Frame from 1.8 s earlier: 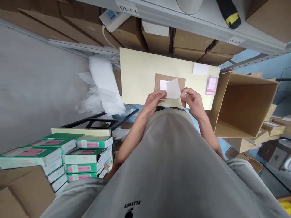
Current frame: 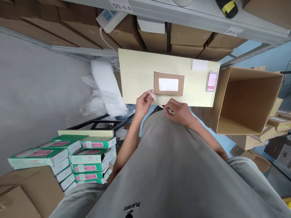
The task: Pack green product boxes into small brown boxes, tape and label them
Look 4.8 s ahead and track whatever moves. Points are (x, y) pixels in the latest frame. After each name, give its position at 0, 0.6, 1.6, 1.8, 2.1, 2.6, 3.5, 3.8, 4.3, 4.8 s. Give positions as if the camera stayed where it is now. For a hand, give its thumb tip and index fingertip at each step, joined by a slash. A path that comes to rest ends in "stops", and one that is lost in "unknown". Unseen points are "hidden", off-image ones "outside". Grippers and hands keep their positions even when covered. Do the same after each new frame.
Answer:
white adhesive label: (156, 100) (167, 88) (168, 85) stops
left hand: (155, 95)/(154, 92) (158, 88)/(155, 90) (159, 84)/(159, 86) (159, 84)/(159, 86) (159, 85)/(159, 86) (159, 84)/(158, 85) (164, 87)/(159, 85) (163, 83)/(157, 83) (170, 91)/(172, 82) (170, 95)/(169, 85)
right hand: (168, 109)/(166, 111) (177, 87)/(179, 90) (177, 84)/(179, 87) (177, 84)/(178, 87) (177, 85)/(178, 87) (177, 83)/(178, 87) (174, 84)/(178, 86) (176, 80)/(179, 83) (170, 88)/(170, 80) (171, 90)/(170, 82)

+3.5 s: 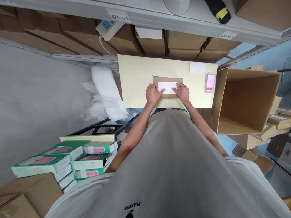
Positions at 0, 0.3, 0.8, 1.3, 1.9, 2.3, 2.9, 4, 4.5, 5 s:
white adhesive label: (167, 88) (167, 88) (166, 87) (166, 88) (166, 89) (167, 87) (241, 91) hidden hidden hidden
small brown taped box: (167, 87) (167, 87) (167, 87) (167, 87) (166, 90) (167, 92) (240, 100) (218, 94) (217, 88) (217, 88)
left hand: (164, 90)/(159, 89) (162, 86)/(157, 87) (170, 94)/(171, 85) (170, 98)/(168, 88) (163, 99)/(152, 86) (161, 102)/(149, 90) (232, 108)/(237, 92) (220, 91)/(221, 87) (223, 95)/(221, 94) (228, 98)/(227, 96)
right hand: (173, 87)/(177, 89) (175, 83)/(178, 86) (170, 91)/(168, 83) (170, 93)/(169, 85) (174, 96)/(182, 90) (174, 100)/(182, 94) (247, 111)/(239, 102) (220, 100)/(218, 101) unknown

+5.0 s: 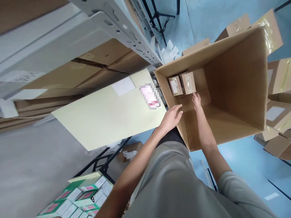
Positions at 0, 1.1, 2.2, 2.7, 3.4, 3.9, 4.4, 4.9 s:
green product box: (83, 203) (83, 203) (83, 203) (83, 203) (83, 203) (84, 201) (86, 206) (79, 210)
left hand: (181, 111)/(184, 106) (180, 105)/(183, 105) (91, 172)/(93, 169) outside outside outside (84, 215)/(86, 209) outside/(63, 204)
right hand: (193, 93)/(197, 92) (183, 85)/(189, 82) (124, 116)/(122, 104) outside/(44, 211) (85, 214)/(79, 207) (90, 209)/(83, 204) (86, 217)/(83, 208) outside

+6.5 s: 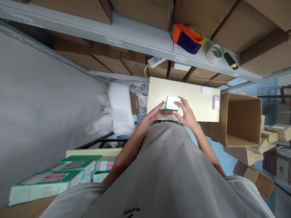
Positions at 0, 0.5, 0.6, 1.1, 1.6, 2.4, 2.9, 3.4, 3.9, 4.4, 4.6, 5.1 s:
green product box: (171, 105) (172, 102) (172, 103) (171, 95) (172, 95) (172, 97) (174, 99) (171, 101) (174, 103) (173, 102) (175, 104) (176, 105)
left hand: (165, 101)/(169, 106) (164, 114)/(166, 107) (163, 115)/(166, 108) (165, 107)/(168, 105) (170, 106)/(166, 102) (171, 108)/(167, 103) (166, 109)/(169, 108) (172, 114)/(168, 103) (168, 116)/(168, 108) (172, 116)/(169, 105) (168, 116)/(170, 111) (173, 119)/(168, 104)
right hand: (172, 112)/(172, 103) (179, 95)/(178, 90) (183, 96)/(180, 86) (177, 83)/(173, 79) unknown

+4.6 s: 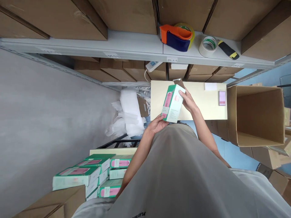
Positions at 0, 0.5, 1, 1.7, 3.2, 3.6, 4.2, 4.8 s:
green product box: (173, 104) (173, 105) (175, 108) (173, 101) (164, 108) (168, 106) (170, 101) (167, 107)
left hand: (166, 116)/(169, 111) (170, 119)/(167, 105) (170, 122)/(169, 108) (167, 113)/(170, 107) unknown
right hand: (178, 89)/(175, 84) (175, 94)/(175, 89) (176, 90)/(173, 90) (176, 85)/(173, 85) (163, 120)/(160, 119) (164, 115)/(168, 108) (175, 91)/(177, 96) (169, 109)/(165, 116)

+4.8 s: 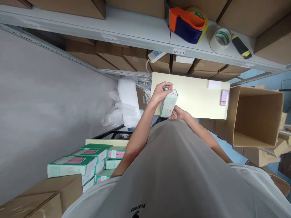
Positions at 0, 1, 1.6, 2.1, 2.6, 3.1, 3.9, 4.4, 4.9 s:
green product box: (169, 103) (164, 92) (157, 93) (158, 86) stops
left hand: (172, 91)/(173, 86) (157, 101)/(158, 94) (151, 100)/(155, 99) (153, 95)/(157, 96) (144, 104)/(144, 103) (143, 138)/(143, 138) outside outside outside
right hand: (170, 105)/(166, 112) (160, 92)/(164, 83) (157, 86)/(158, 80) (158, 81)/(160, 75) (152, 95)/(152, 89) (149, 134)/(147, 131) outside outside outside

